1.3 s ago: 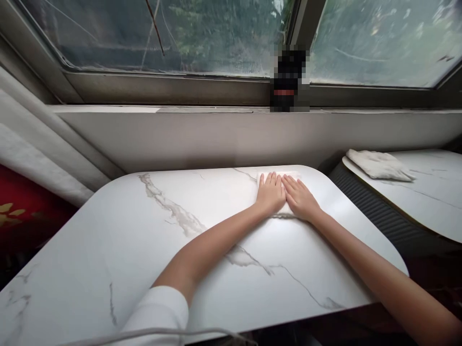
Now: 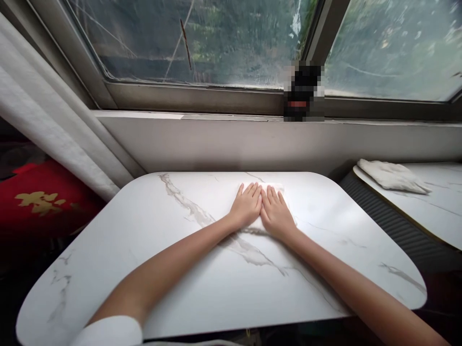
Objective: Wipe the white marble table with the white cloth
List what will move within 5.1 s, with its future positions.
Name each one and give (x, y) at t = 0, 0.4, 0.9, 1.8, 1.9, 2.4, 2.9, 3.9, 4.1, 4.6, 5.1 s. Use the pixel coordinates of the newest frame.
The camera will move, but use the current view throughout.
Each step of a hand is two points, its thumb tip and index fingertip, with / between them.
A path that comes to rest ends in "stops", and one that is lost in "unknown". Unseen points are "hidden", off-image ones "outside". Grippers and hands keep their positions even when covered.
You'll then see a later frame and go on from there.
white cloth: (262, 210) (238, 292) (221, 185) (201, 275) (198, 238) (201, 184) (131, 285) (157, 207) (148, 266) (187, 212) (217, 189)
left hand: (260, 199)/(261, 188) (232, 270)/(239, 240) (218, 175)/(219, 168) (197, 252)/(205, 226) (196, 218)/(201, 202) (199, 173)/(203, 167) (126, 258)/(145, 234) (153, 192)/(162, 183) (147, 247)/(157, 220) (183, 196)/(189, 186) (217, 178)/(216, 171)
right hand: (262, 208)/(262, 191) (233, 288)/(231, 245) (220, 179)/(220, 169) (198, 265)/(198, 232) (196, 225)/(198, 204) (199, 180)/(203, 168) (121, 284)/(136, 242) (151, 203)/(160, 186) (142, 264)/(149, 230) (185, 203)/(186, 187) (219, 185)/(219, 174)

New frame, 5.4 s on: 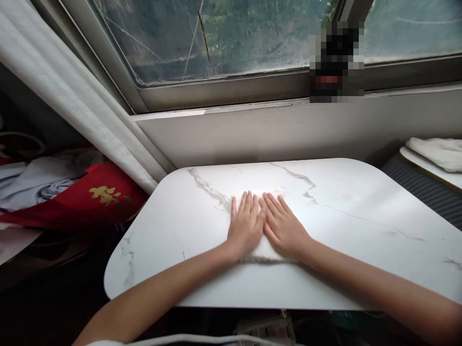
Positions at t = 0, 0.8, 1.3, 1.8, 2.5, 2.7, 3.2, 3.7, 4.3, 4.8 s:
white cloth: (263, 229) (272, 172) (333, 248) (327, 190) (409, 236) (429, 253) (347, 173) (380, 214) (321, 215) (298, 179)
left hand: (264, 212)/(261, 196) (271, 164)/(271, 156) (337, 237)/(326, 210) (326, 180)/(319, 167) (419, 227)/(399, 202) (447, 245)/(424, 216) unknown
right hand: (263, 222)/(257, 199) (276, 165)/(272, 156) (334, 240)/(323, 212) (328, 180)/(316, 168) (422, 229)/(400, 204) (450, 247)/(422, 219) (354, 166)/(342, 156) (391, 209)/(378, 187) (327, 205)/(318, 186) (302, 174)/(295, 164)

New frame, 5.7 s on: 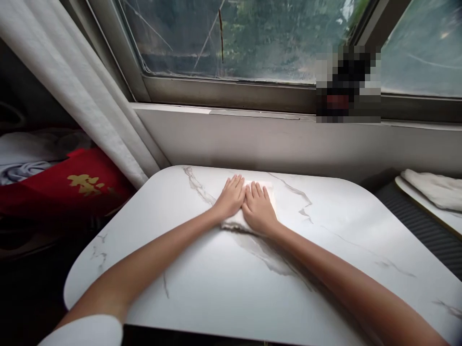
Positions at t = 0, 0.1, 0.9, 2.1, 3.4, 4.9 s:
white cloth: (247, 207) (244, 188) (224, 257) (136, 260) (193, 287) (266, 218)
left hand: (244, 188)/(246, 180) (241, 172)/(243, 168) (221, 230)/(226, 211) (132, 233)/(150, 215) (192, 258)/(205, 231) (265, 204)/(265, 192)
right hand: (244, 201)/(247, 186) (243, 182)/(245, 170) (222, 246)/(223, 219) (118, 257)/(136, 221) (187, 282)/(194, 240) (266, 208)/(264, 193)

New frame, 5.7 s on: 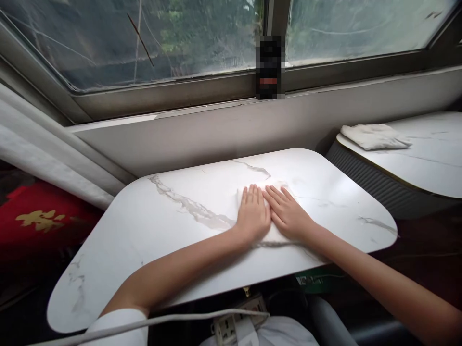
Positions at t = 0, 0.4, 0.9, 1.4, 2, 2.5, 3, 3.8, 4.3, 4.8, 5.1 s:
white cloth: (269, 213) (283, 221) (262, 167) (345, 238) (300, 163) (316, 182) (302, 226) (266, 178) (241, 245) (219, 175) (218, 187)
left hand: (268, 204)/(261, 189) (280, 209)/(277, 192) (259, 160)/(257, 153) (350, 228)/(337, 204) (300, 156)/(293, 148) (316, 175)/(310, 163) (300, 212)/(294, 196) (262, 167)/(262, 160) (235, 229)/(240, 210) (213, 165)/(215, 160) (212, 177)/(214, 170)
right hand: (269, 209)/(261, 192) (282, 212)/(275, 191) (264, 162)/(259, 154) (353, 228)/(338, 205) (304, 157)/(294, 149) (318, 177)/(312, 163) (300, 217)/(292, 194) (266, 171)/(263, 161) (240, 238)/(233, 212) (216, 170)/(216, 160) (215, 182)/(214, 170)

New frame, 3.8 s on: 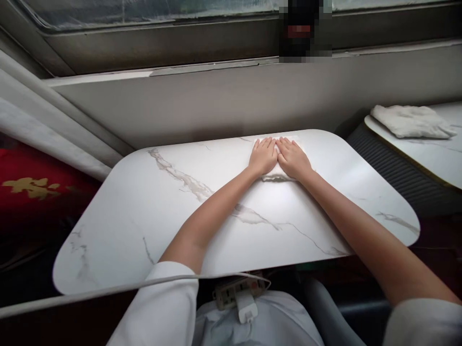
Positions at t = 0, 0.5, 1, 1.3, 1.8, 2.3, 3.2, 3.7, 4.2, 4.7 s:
white cloth: (277, 161) (246, 232) (224, 154) (223, 167) (188, 215) (181, 155) (126, 214) (149, 165) (140, 245) (178, 168)
left hand: (274, 149)/(275, 141) (241, 214)/(247, 195) (218, 143)/(221, 136) (217, 156)/(219, 148) (182, 201)/(182, 184) (176, 144)/(180, 139) (116, 203)/(126, 187) (140, 153)/(146, 148) (127, 231)/(138, 208) (172, 157)/(175, 151)
right hand: (278, 153)/(276, 142) (247, 225)/(241, 197) (222, 149)/(222, 137) (220, 161)/(219, 148) (179, 212)/(179, 187) (176, 150)/(178, 138) (108, 216)/(115, 189) (140, 163)/(145, 148) (124, 250)/(129, 216) (172, 165)/(172, 151)

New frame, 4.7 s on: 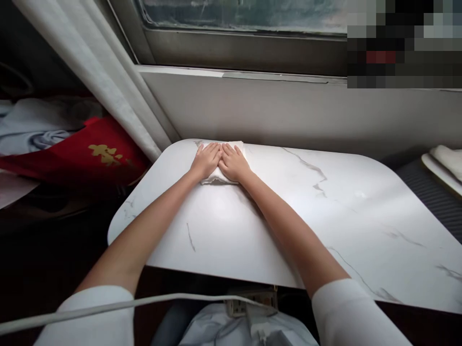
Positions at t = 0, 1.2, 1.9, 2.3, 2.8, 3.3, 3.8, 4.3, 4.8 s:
white cloth: (221, 163) (264, 181) (277, 190) (292, 252) (297, 167) (326, 230) (335, 199) (331, 168) (373, 239)
left hand: (220, 152)/(221, 147) (264, 169)/(265, 160) (278, 179)/(276, 166) (293, 236)/(293, 213) (297, 156)/(295, 147) (331, 219)/(325, 198) (341, 189)/(337, 174) (336, 162)/(331, 151) (385, 229)/(372, 204)
right hand: (219, 159)/(220, 146) (266, 172)/(266, 159) (281, 182)/(277, 167) (297, 241)/(290, 214) (299, 159)/(296, 148) (333, 224)/(323, 199) (341, 191)/(336, 174) (337, 164)/(332, 152) (385, 233)/(373, 207)

